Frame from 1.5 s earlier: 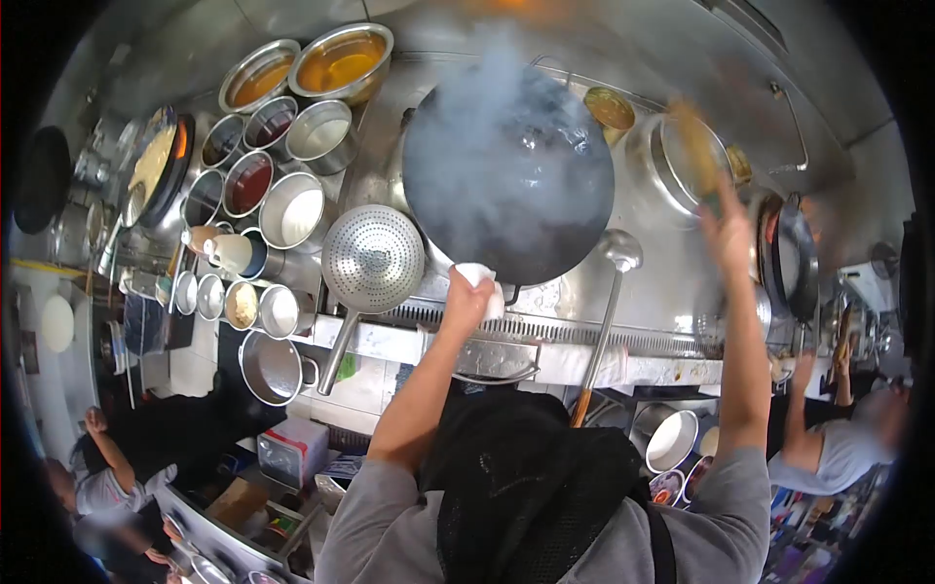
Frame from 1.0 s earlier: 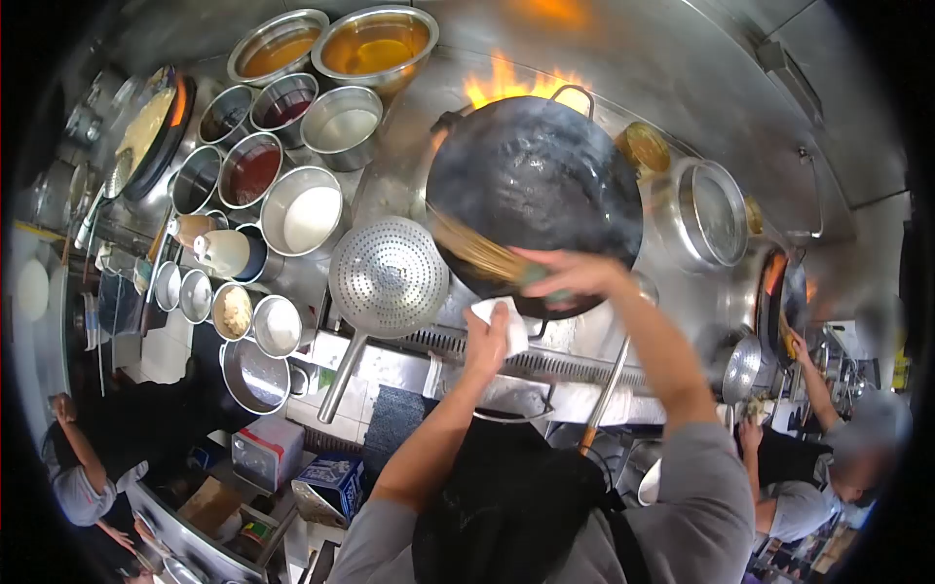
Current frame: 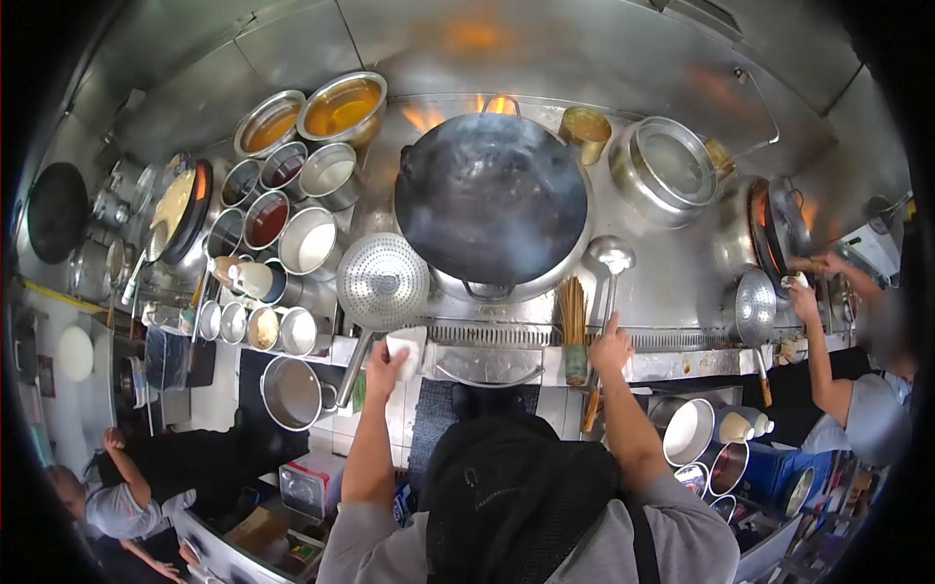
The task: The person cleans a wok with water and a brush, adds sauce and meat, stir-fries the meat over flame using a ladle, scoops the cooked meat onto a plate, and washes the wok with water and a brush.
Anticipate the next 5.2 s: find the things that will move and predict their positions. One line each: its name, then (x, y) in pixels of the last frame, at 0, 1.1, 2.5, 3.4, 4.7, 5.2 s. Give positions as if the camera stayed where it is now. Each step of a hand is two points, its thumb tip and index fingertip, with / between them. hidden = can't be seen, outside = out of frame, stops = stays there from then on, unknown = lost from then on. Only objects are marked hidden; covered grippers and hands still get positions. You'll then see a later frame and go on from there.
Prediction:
long metal ladle: (608, 307) (331, 129) (497, 289) (525, 321) (579, 269) (565, 263)
plastic jug of orange sauce: hidden hidden outside outside (384, 212) (377, 215)
left hand: (408, 351)/(398, 340) (338, 433)/(342, 435) outside outside (494, 185)/(465, 166) (476, 196)/(447, 191)
right hand: (598, 330)/(619, 311) (343, 151)/(348, 143) (455, 353)/(459, 349) (538, 337)/(553, 354) (610, 318)/(589, 299) (599, 313)/(580, 299)

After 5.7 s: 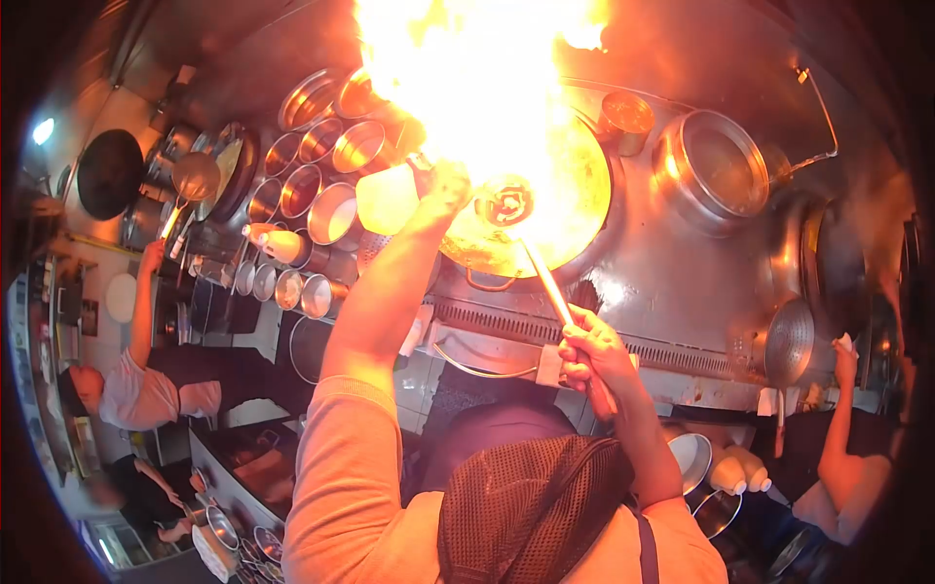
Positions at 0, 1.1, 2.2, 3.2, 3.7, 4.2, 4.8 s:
long metal ladle: (545, 274) (527, 249) (540, 263) (576, 224) (594, 244) (569, 223) hidden
plastic jug of orange sauce: (392, 196) (310, 536) outside stops
steel bowl: outside outside outside (402, 275) (485, 151) (438, 193) (327, 570)
pile of browned meat pieces: outside outside outside (409, 274) (507, 195) (508, 203) (508, 203)
left hand: (462, 181)/(447, 169) (288, 564)/(297, 563) outside (388, 311)/(377, 297) (468, 171)/(468, 157) (417, 224)/(406, 216) (351, 573)/(347, 574)
right hand: (569, 327)/(560, 311) (547, 288)/(536, 256) (551, 295)/(550, 273) (618, 296)/(605, 257) (644, 320)/(628, 281) (627, 319)/(619, 276) (515, 323)/(503, 297)

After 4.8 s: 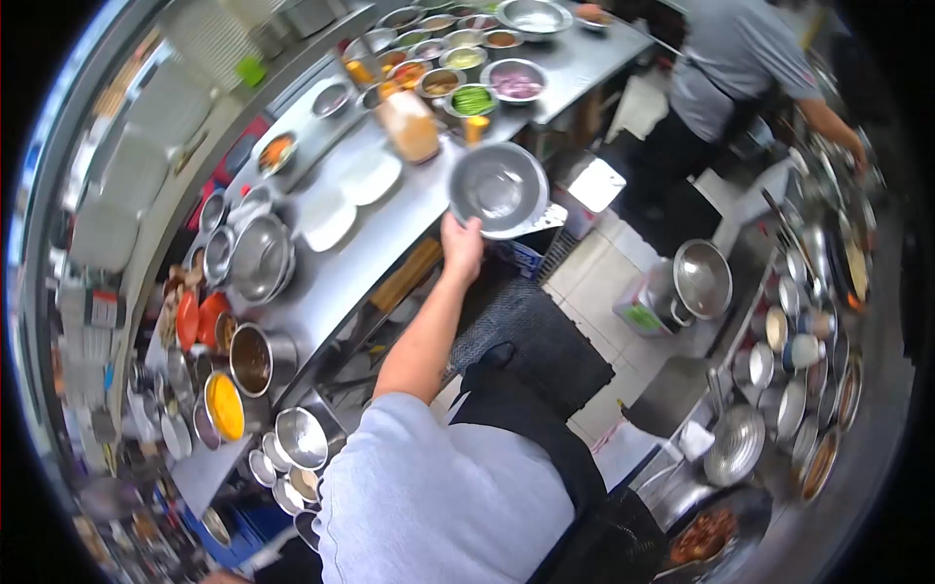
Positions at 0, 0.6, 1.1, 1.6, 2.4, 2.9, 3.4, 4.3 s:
white cloth: (695, 439) (695, 439) (695, 439) (695, 439) (695, 439) (692, 452) (720, 441) (704, 431)
long metal ladle: hidden hidden (671, 576) outside (686, 579) (689, 556) (696, 573) (694, 571)
steel bowl: (497, 190) (213, 242) hidden hidden hidden hidden hidden hidden
left hand: (478, 220)/(474, 209) (218, 233)/(223, 236) (565, 290)/(569, 287) (695, 484)/(699, 486) (708, 432)/(718, 427) (694, 457)/(704, 449) (730, 445)/(731, 444) (719, 433)/(719, 431)
right hand: (647, 532)/(664, 526) (670, 455)/(686, 445) (646, 581)/outside outside outside (653, 565)/(662, 569) (664, 578)/(675, 582) (658, 582)/outside

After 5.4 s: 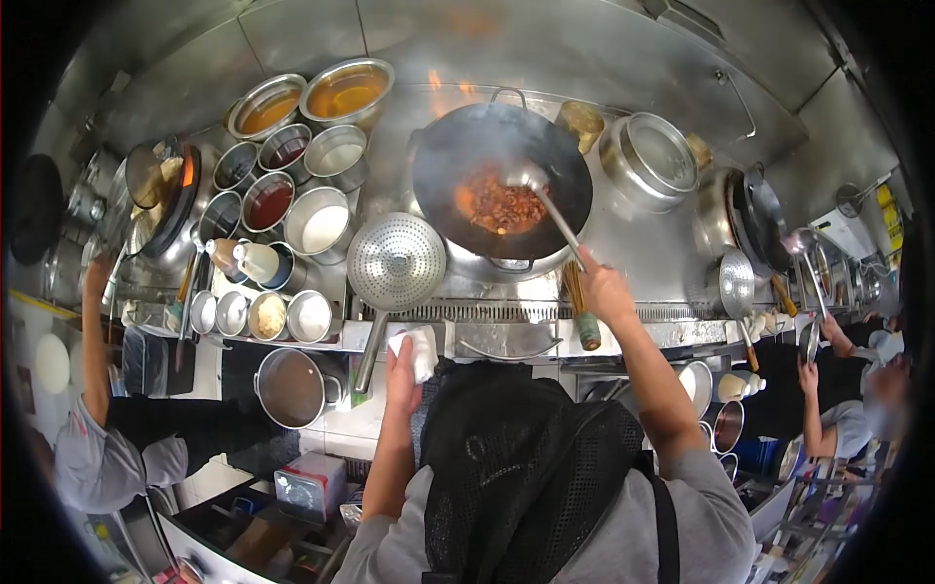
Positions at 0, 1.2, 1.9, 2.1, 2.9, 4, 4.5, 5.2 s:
long metal ladle: (561, 223) (540, 215) (542, 210) (545, 217) (551, 218) (584, 218) (587, 229) (567, 225)
right hand: (585, 279)/(585, 255) (568, 261)/(564, 237) (570, 259)/(568, 230) (577, 257)/(569, 229) (583, 258)/(576, 230) (625, 270)/(620, 245) (618, 282)/(617, 259) (606, 279)/(601, 253)

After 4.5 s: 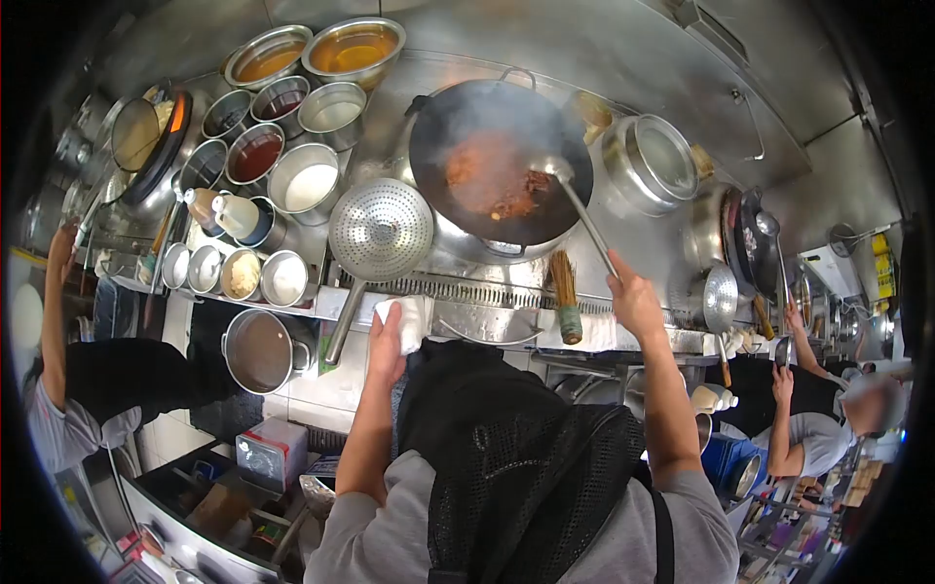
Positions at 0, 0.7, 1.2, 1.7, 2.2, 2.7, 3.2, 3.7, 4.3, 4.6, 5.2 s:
long metal ladle: (587, 222) (568, 214) (551, 229) (557, 236) (559, 228) (561, 221) (533, 235) (545, 234) (536, 205) (609, 226) (583, 200)
left hand: (393, 304)/(397, 298) (386, 311)/(392, 305) (385, 310)/(391, 305) (379, 313)/(387, 309) (381, 308)/(387, 304) (383, 312)/(388, 306) (379, 310)/(385, 305) (378, 307)/(386, 302) (375, 313)/(382, 308) (380, 304)/(387, 300) (390, 317)/(393, 310)
right hand: (612, 281)/(614, 257) (601, 276)/(599, 249) (589, 286)/(589, 264) (589, 293)/(589, 269) (598, 294)/(599, 268) (601, 291)/(600, 267) (563, 287)/(563, 261) (577, 289)/(577, 264) (570, 253)/(565, 225) (664, 279)/(657, 251) (588, 244)/(594, 229)

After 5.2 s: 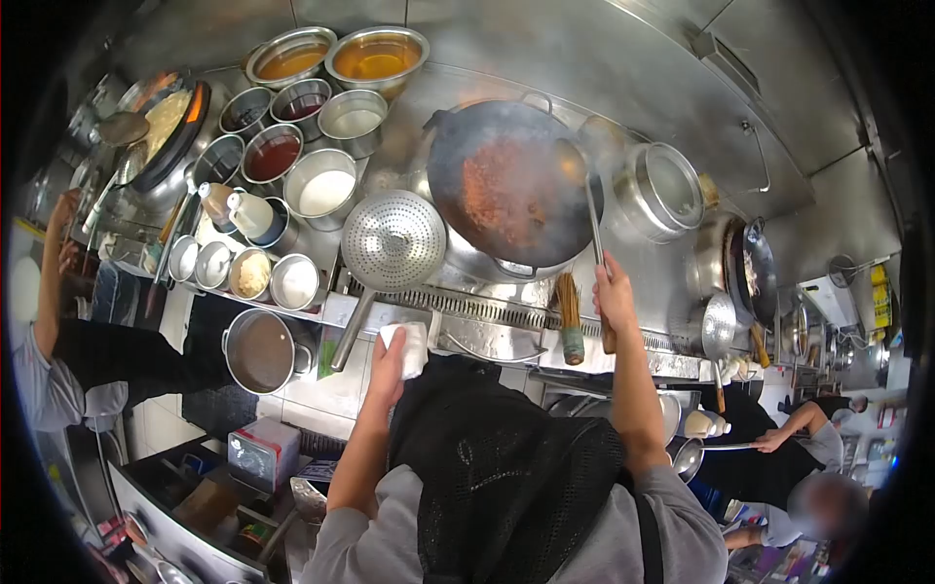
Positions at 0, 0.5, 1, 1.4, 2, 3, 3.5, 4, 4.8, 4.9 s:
white cloth: (408, 347) (386, 343) (405, 335) (402, 339) (391, 347) (423, 327) (399, 346) stops
long metal ladle: (595, 226) (543, 251) (550, 264) (557, 257) (595, 213) (593, 250) (548, 219) (547, 221) (556, 256) (547, 276)
pile of browned meat pieces: (504, 191) (496, 202) (516, 204) (507, 205) (510, 198) (510, 211) (496, 189) (490, 197) (509, 202) (511, 197)
left hand: (400, 329)/(403, 322) (374, 325)/(380, 320) (394, 316)/(399, 310) (391, 320)/(396, 314) (377, 329)/(383, 323) (422, 313)/(415, 301) (393, 333)/(389, 320) (398, 324)/(393, 311) stops
right hand: (597, 270)/(603, 255) (565, 298)/(570, 279) (581, 322)/(582, 301) (588, 321)/(590, 299) (600, 246)/(601, 235) (621, 295)/(624, 273) (562, 261)/(561, 249) (574, 282)/(577, 262) (598, 328)/(599, 305) (585, 338)/(585, 313)

